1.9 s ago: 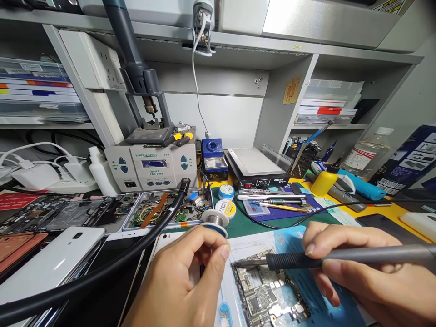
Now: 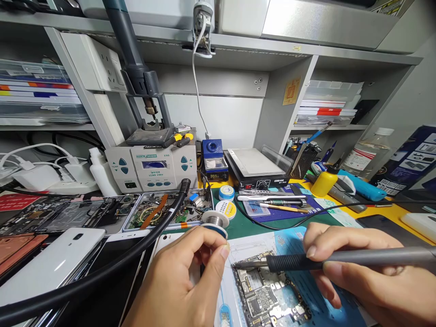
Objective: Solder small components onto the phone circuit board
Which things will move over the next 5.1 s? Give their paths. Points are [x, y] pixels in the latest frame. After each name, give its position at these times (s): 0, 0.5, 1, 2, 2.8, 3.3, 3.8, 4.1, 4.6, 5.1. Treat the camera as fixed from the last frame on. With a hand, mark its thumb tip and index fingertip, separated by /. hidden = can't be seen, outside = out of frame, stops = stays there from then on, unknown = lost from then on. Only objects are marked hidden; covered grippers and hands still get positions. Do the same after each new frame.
grey soldering iron: [339, 260] [339, 260] [339, 260] [339, 260] [341, 245] [339, 240] stops
right hand: [319, 263]/[310, 261] [318, 268]/[314, 265] [320, 265]/[315, 263] [321, 266]/[314, 265] [311, 249]/[302, 251] [306, 242]/[301, 250] [304, 244]/[301, 252] [304, 247]/[303, 252] [307, 243]/[302, 250] [305, 241]/[302, 250]

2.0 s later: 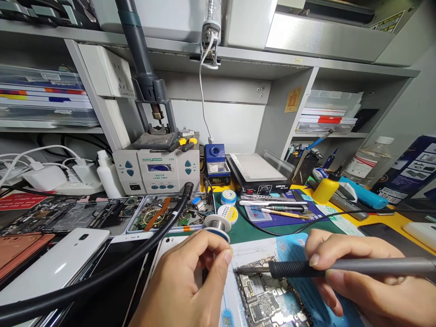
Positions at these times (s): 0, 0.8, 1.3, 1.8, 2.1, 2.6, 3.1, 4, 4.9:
grey soldering iron: [341, 267] [342, 252] [341, 247] [340, 247] stops
right hand: [322, 272]/[316, 272] [312, 255]/[304, 257] [307, 249]/[302, 256] [306, 250]/[302, 259] [306, 253]/[304, 259] [309, 249]/[304, 256] [307, 247]/[303, 256] stops

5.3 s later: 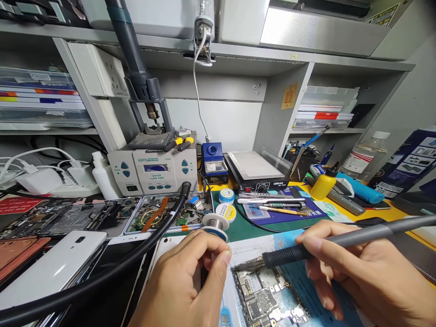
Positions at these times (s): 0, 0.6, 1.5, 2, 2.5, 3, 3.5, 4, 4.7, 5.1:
grey soldering iron: [334, 242] [334, 243] [336, 252] [336, 251] [337, 251] stops
right hand: [300, 248]/[299, 252] [302, 247]/[298, 253] [309, 255]/[302, 256] [309, 258]/[302, 256] [310, 258]/[303, 256] [307, 257]/[303, 256] [307, 254]/[301, 254] stops

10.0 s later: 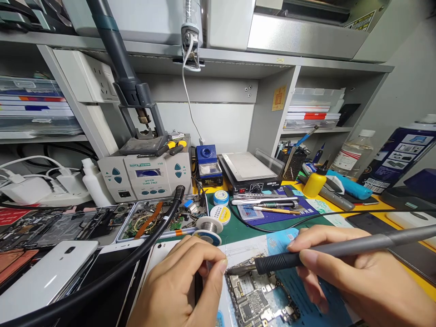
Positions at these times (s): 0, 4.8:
grey soldering iron: [330, 251] [358, 209]
left hand: [216, 256]/[225, 274] [236, 325]/[247, 274]
right hand: [294, 248]/[288, 257] [318, 204]/[328, 225]

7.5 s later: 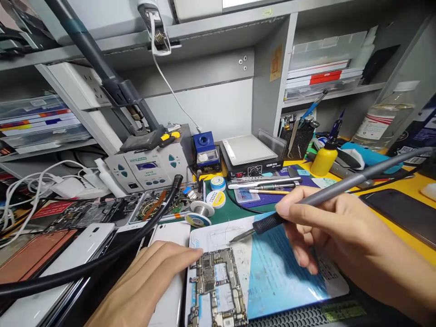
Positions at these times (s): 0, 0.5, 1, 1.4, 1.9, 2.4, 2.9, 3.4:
grey soldering iron: [313, 200] [318, 199] [330, 193] [343, 190] [328, 198] [327, 196] [293, 197] [282, 210]
thin solder wire: hidden hidden hidden [234, 228] [226, 224] [231, 227] [224, 226] hidden
right hand: [278, 214]/[290, 224] [282, 218]/[300, 233] [291, 196]/[305, 217] [298, 191]/[318, 216] [284, 208]/[299, 223] [284, 195]/[296, 214] [250, 189]/[242, 192] [222, 209]/[226, 198]

